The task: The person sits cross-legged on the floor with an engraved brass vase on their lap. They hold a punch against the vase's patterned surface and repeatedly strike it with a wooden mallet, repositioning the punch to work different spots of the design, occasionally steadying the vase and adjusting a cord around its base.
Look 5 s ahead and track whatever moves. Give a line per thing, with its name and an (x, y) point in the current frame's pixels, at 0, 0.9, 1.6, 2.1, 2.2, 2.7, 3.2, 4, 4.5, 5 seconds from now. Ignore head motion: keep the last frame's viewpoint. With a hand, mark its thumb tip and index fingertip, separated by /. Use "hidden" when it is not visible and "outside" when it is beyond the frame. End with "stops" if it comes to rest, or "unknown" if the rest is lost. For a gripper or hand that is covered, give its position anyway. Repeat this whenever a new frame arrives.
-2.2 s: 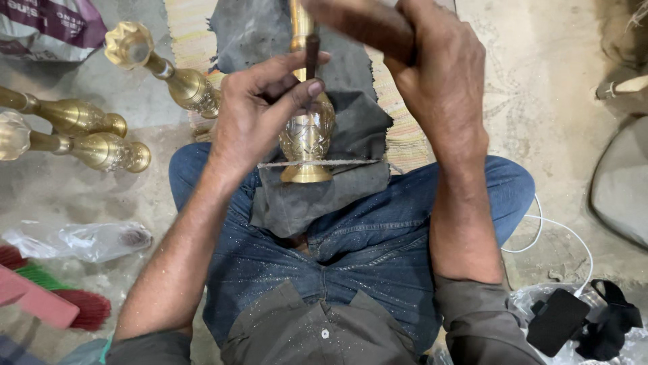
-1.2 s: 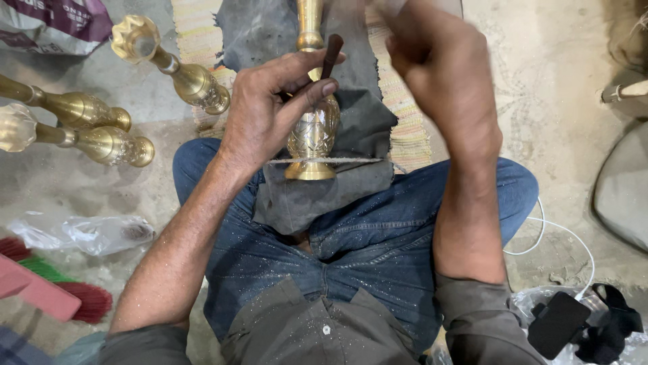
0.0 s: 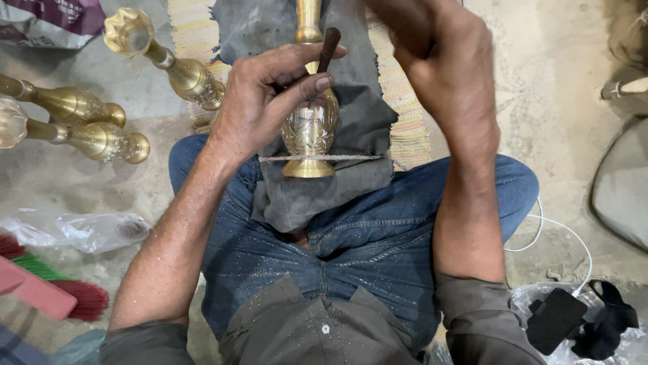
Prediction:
wooden mallet: (405, 20) (404, 11) (391, 31) (397, 22) (421, 18) (394, 30) (397, 20) (426, 10) (394, 24) (424, 21)
left hand: (328, 83)/(337, 48) (330, 82)/(323, 45) (329, 80)/(326, 42) (331, 79)/(332, 47) (328, 80)/(331, 46) (327, 79)/(330, 45) stops
right hand: (403, 38)/outside (426, 29)/(427, 2) (398, 47)/(412, 27) (404, 36)/(417, 5) (387, 36)/(417, 34) (406, 50)/(416, 33) (389, 33)/(401, 1) (401, 15)/(426, 20) (407, 40)/(423, 20) (390, 34)/(431, 42)

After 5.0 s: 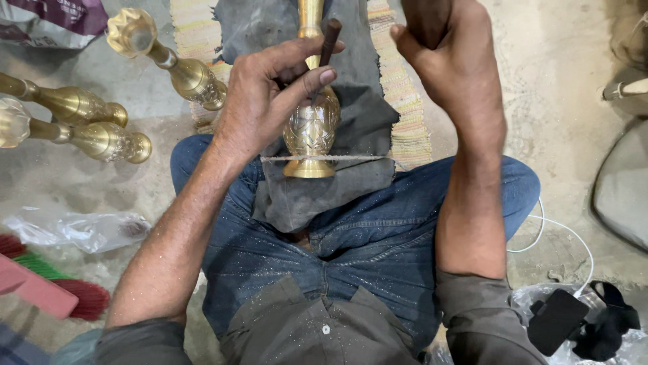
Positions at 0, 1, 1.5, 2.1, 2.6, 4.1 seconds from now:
wooden mallet: (426, 19) (388, 29) (338, 79) (343, 81) (347, 84) (371, 2)
dark metal punch: (327, 50) (320, 51) (264, 99) (262, 97) (260, 94) (315, 73)
engraved brass vase: (312, 102) (312, 102) (306, 95) (305, 90) (305, 90) (318, 107)
left hand: (329, 77)/(328, 41) (315, 74)/(320, 45) (274, 107)/(274, 107) (272, 105)/(272, 104) (269, 106)/(267, 106) (322, 94)/(307, 60)
right hand: (392, 33)/(434, 40) (400, 52)/(415, 31) (308, 120)/(335, 67) (318, 121)/(345, 69) (331, 122)/(343, 79) (384, 28)/outside

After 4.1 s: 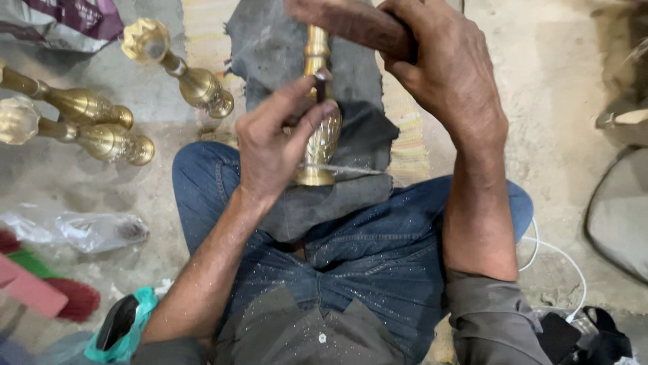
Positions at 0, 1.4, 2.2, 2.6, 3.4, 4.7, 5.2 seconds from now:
wooden mallet: (377, 29) (399, 39) (414, 36) (398, 50) (393, 38) (381, 48) (396, 35)
dark metal punch: (321, 91) (324, 86) (323, 82) (325, 82) (321, 76) (329, 78) (327, 74)
left hand: (326, 110)/(314, 79) (332, 109)/(320, 83) (331, 107)/(319, 78) (334, 103)/(323, 70) (329, 97)/(319, 68) (335, 103)/(327, 73) (332, 96)/(322, 69)
right hand: (387, 54)/(388, 11) (409, 51)/(422, 22) (415, 41)/(434, 46) (405, 55)/(421, 41) (411, 45)/(421, 36) (406, 62)/(405, 40) (418, 46)/(426, 36)

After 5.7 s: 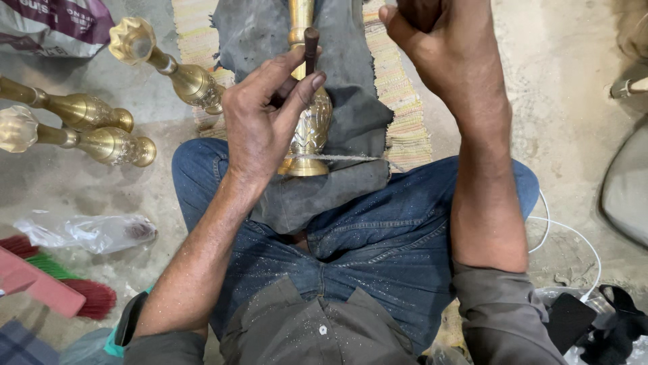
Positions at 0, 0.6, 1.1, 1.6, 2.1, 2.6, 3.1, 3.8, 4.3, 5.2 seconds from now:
wooden mallet: (420, 12) (384, 13) (402, 17) outside outside outside (350, 34) (349, 28) (356, 9) outside
dark metal punch: (310, 58) (314, 59) (316, 60) (307, 63) (305, 77) (307, 79) (310, 83) (311, 84) (298, 78) (303, 78)
left hand: (320, 83)/(307, 56) (323, 86)/(312, 54) (322, 89)/(313, 59) (313, 85)/(299, 74) (315, 100)/(299, 65) (316, 102)/(303, 75) (319, 103)/(307, 73) (319, 107)/(308, 74) (312, 101)/(292, 72) (315, 101)/(298, 67)
right hand: (391, 20)/(409, 11) (382, 30)/(403, 12) (389, 33)/(390, 11) (370, 3)/outside (355, 16)/outside (362, 28)/outside (359, 32)/(365, 8) (358, 35)/outside (377, 14)/outside (362, 29)/(369, 4)

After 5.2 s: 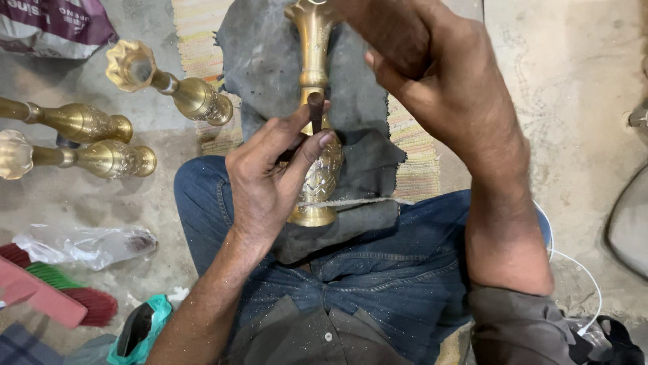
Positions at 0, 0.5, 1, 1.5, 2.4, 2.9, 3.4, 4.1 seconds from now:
wooden mallet: (393, 32) (359, 76) (373, 57) (384, 32) (389, 35) (363, 72) (383, 53) (394, 74)
left hand: (328, 142)/(311, 106) (328, 144)/(315, 114) (326, 138)/(306, 111) (324, 136)/(306, 107) (326, 138)/(314, 105) (326, 138)/(314, 103) (311, 148)/(306, 118) (320, 155)/(325, 122)
right hand: (383, 72)/(393, 50) (374, 71)/(381, 43) (398, 58)/(396, 30) (389, 59)/(412, 44) (385, 71)/(394, 50) (382, 67)/(390, 44) (399, 71)/(408, 48) (405, 81)/(416, 64)

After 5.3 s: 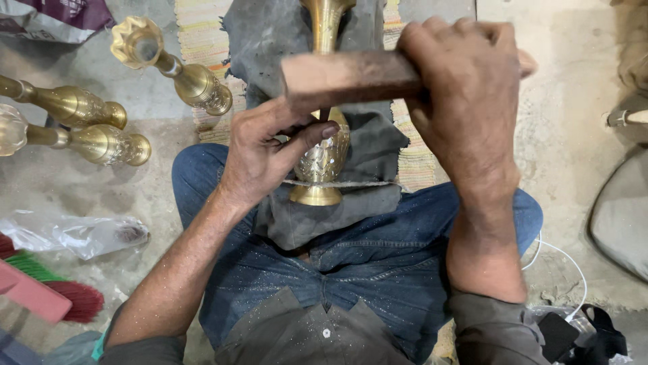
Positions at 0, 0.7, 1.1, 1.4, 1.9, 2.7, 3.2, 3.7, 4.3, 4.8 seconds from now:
wooden mallet: (395, 75) (398, 68) (399, 56) (415, 35) (398, 52) (393, 69) (390, 61) (401, 38) (392, 62) (394, 54)
dark metal punch: (324, 114) (327, 109) (326, 103) (328, 108) (330, 104) (330, 109) (334, 105) (336, 98) stops
left hand: (328, 133)/(331, 102) (331, 133)/(339, 96) (330, 128)/(331, 96) (332, 135)/(333, 101) (334, 132)/(336, 93) (331, 133)/(337, 97) (338, 131)/(336, 97) (337, 129)/(338, 90) stops
right hand: (396, 69)/(414, 54) (405, 76)/(414, 57) (413, 67)/(417, 44) (413, 53)/(436, 41) (398, 62)/(420, 43) (403, 67)/(415, 49) (414, 67)/(416, 48) (401, 57)/(417, 38) (403, 65)/(415, 49) (395, 64)/(409, 31)

